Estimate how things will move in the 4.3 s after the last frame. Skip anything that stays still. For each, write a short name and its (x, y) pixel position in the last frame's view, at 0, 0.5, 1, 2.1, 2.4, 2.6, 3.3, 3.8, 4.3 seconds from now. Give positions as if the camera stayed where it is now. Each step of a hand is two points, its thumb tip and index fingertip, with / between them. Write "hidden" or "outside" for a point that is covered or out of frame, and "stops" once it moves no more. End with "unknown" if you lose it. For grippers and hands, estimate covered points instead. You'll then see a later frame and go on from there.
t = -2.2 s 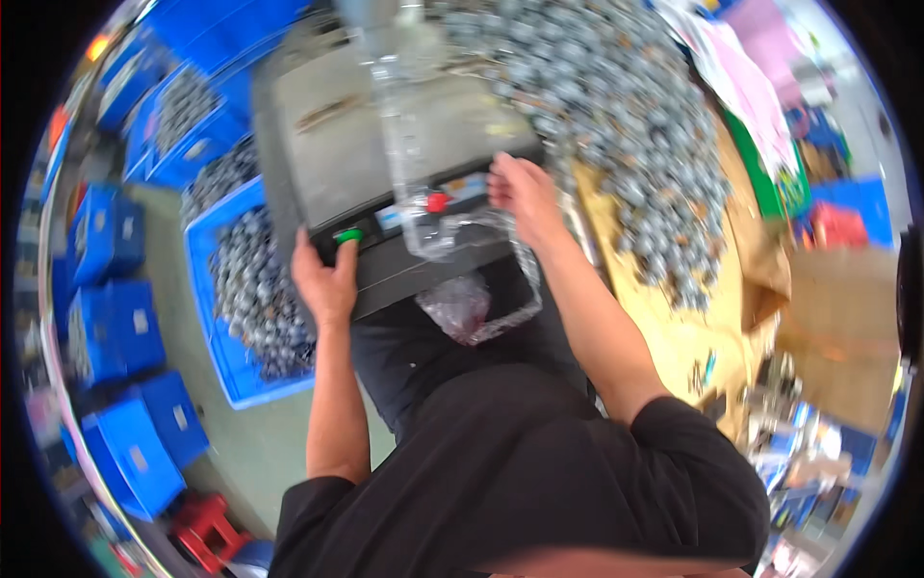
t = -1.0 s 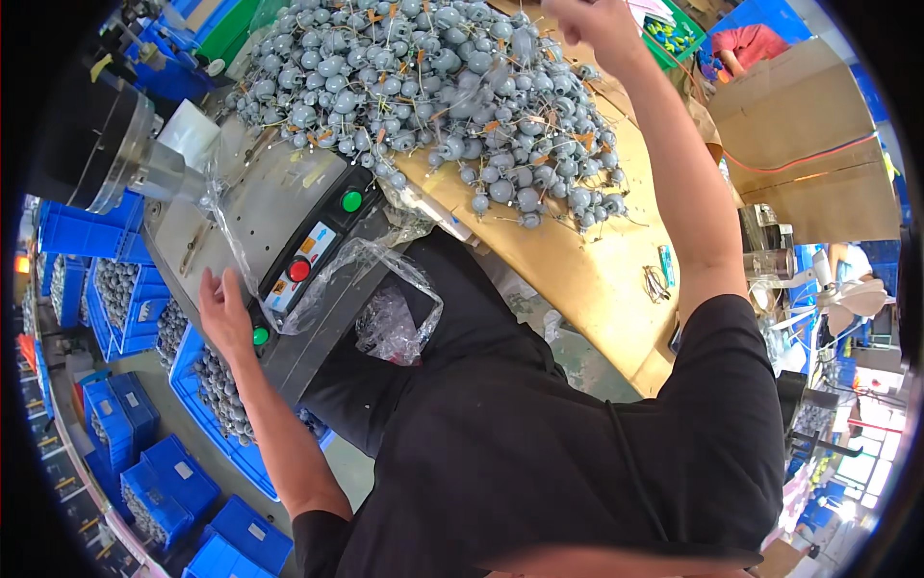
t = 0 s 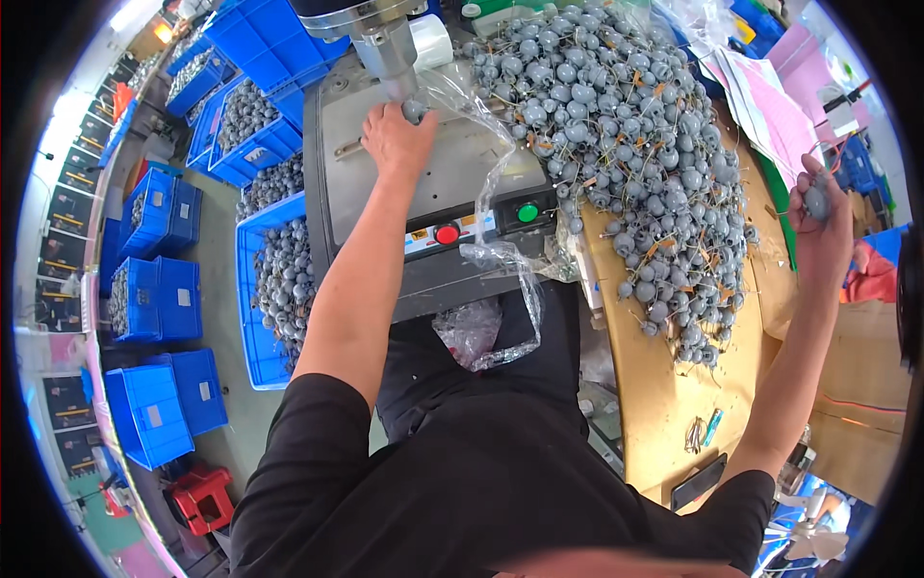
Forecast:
clear plastic film strip: (494, 181) (494, 181) (494, 181) (414, 219) (404, 237) (404, 237) (404, 237) (404, 237) (496, 129)
gray plastic ball with wire: (414, 110) (318, 178) hidden hidden hidden hidden hidden hidden hidden
gray plastic ball with wire: (817, 201) (734, 319) (399, 151) (411, 110) stops
left hand: (431, 116)/(397, 104) (342, 180)/(307, 172) (319, 272)/(285, 260) (379, 258)/(336, 238) (366, 256)/(331, 241) (373, 254)/(344, 233) (361, 254)/(334, 235) (388, 168)/(367, 157) (500, 88)/(485, 105)
right hand: (830, 183)/(808, 161) (757, 317)/(770, 283) (423, 152)/(429, 140) (411, 173)/(421, 172) (494, 191)/(498, 201) (505, 200)/(508, 207) (724, 234)/(727, 252) (820, 170)/(807, 169) (809, 203)/(801, 195)

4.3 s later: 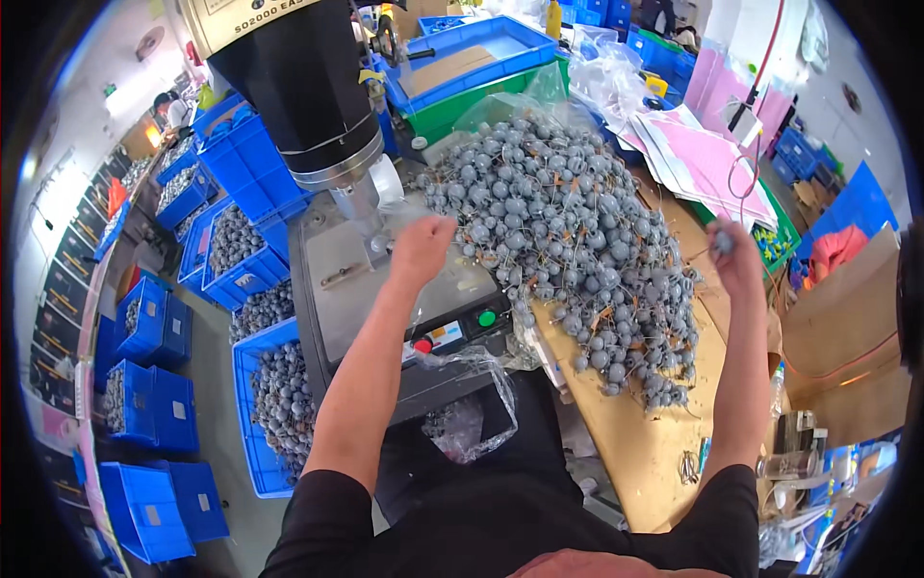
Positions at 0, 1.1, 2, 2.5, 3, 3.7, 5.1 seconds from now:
clear plastic film strip: (445, 253) (432, 282) (487, 279) (487, 317) stops
gray plastic ball with wire: (378, 246) (362, 265) hidden hidden hidden hidden hidden
gray plastic ball with wire: (723, 241) (645, 313) (623, 154) (655, 145) (644, 201) (376, 250) (380, 247)
left hand: (446, 217)/(438, 232) (382, 268)/(355, 257) (519, 334)/(512, 304) (359, 365)/(327, 350) (351, 371)/(318, 358) (371, 372)/(329, 351) (357, 369)/(326, 353)
right hand: (727, 222)/(719, 219) (662, 301)/(667, 290) (632, 147)/(638, 150) (668, 136)/(664, 139) (654, 187)/(662, 197) (385, 254)/(390, 246) (461, 306)/(469, 314)

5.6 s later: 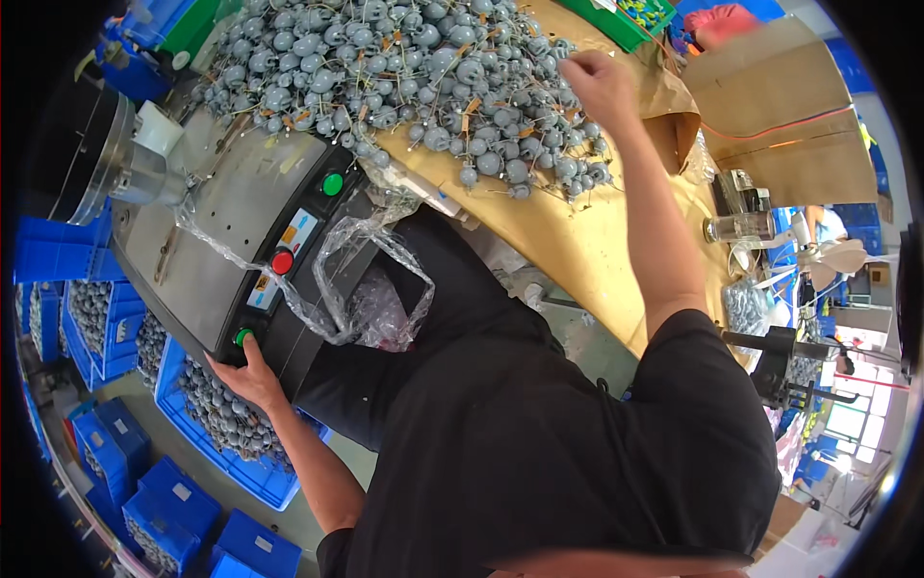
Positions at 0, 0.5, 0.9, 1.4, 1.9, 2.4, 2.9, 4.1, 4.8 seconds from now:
clear plastic film strip: (277, 277) (277, 277) (257, 268) (236, 264) (298, 170) (298, 170) (298, 170) (330, 140) (281, 232)
gray plastic ball with wire: (185, 204) (185, 204) (185, 204) (182, 198) (180, 192) (175, 226) (214, 428) hidden hidden
gray plastic ball with wire: hidden hidden (582, 91) outside outside (555, 42) (371, 145) (174, 193) (174, 193)
left hand: (244, 333)/(208, 337) (205, 333)/(175, 334) (219, 218)/(218, 225) (208, 152)/(211, 139) (201, 185)/(168, 199) (192, 215)/(162, 231) (214, 414)/(194, 433) (264, 332)/(222, 344) (255, 333)/(225, 344)
right hand: (558, 65)/(565, 67) (574, 93)/(588, 111) (577, 68)/(576, 91) outside outside (518, 2)/(547, 45) (388, 126)/(355, 118) (256, 128)/(258, 117) (291, 188)/(301, 192)

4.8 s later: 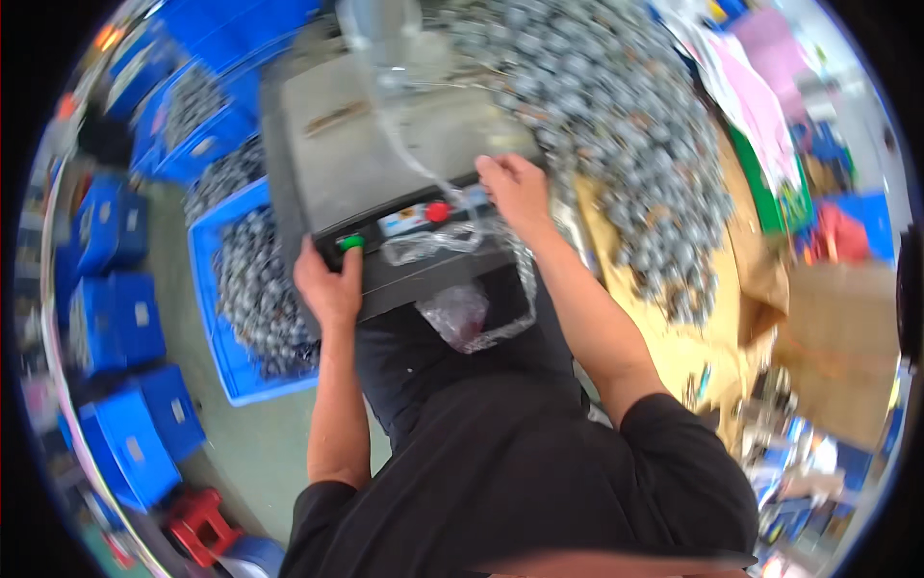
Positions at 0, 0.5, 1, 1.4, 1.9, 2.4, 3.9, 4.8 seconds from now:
clear plastic film strip: (448, 191) (448, 191) (448, 191) (448, 191) (524, 123) (498, 182) stops
gray plastic ball with wire: hidden hidden (691, 217) (747, 201) (734, 193) (716, 244) (383, 95) (381, 82)
left hand: (349, 249)/(313, 236) (335, 251)/(311, 239) (310, 219)/(274, 207) (388, 126)/(386, 137) (519, 108)/(496, 121) (412, 93)/(376, 87) (355, 245)/(308, 226) (351, 246)/(302, 228)
right hand: (480, 161)/(480, 169) (610, 189)/(612, 189) (705, 216)/(701, 225) (741, 200)/(739, 200) (746, 203)/(731, 185) (736, 248)/(732, 233) (400, 100)/(403, 92) (441, 98)/(447, 97)

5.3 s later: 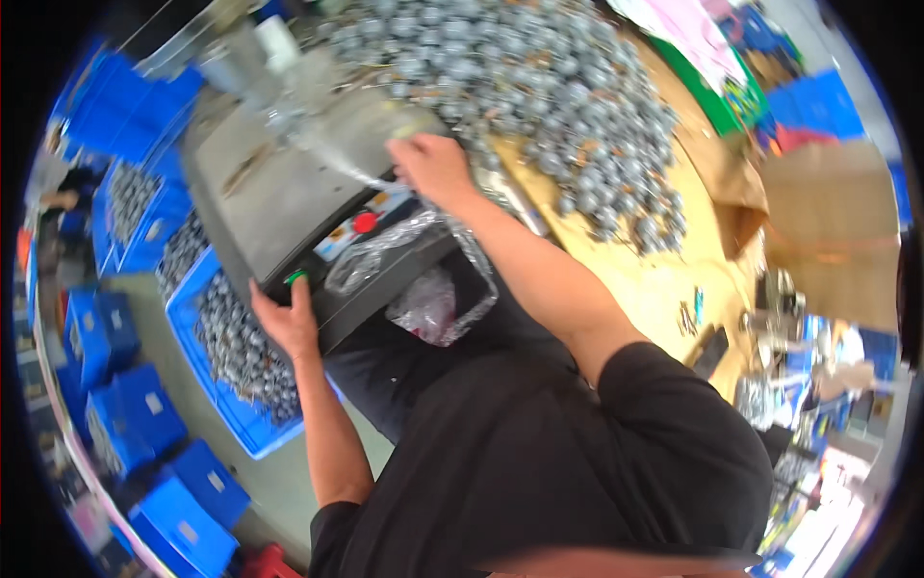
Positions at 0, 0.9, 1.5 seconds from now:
left hand: (296, 278)/(255, 277) (293, 270)/(266, 260) (284, 166)/(293, 157)
right hand: (392, 143)/(398, 164) (683, 174)/(686, 157) (751, 137)/(743, 140)

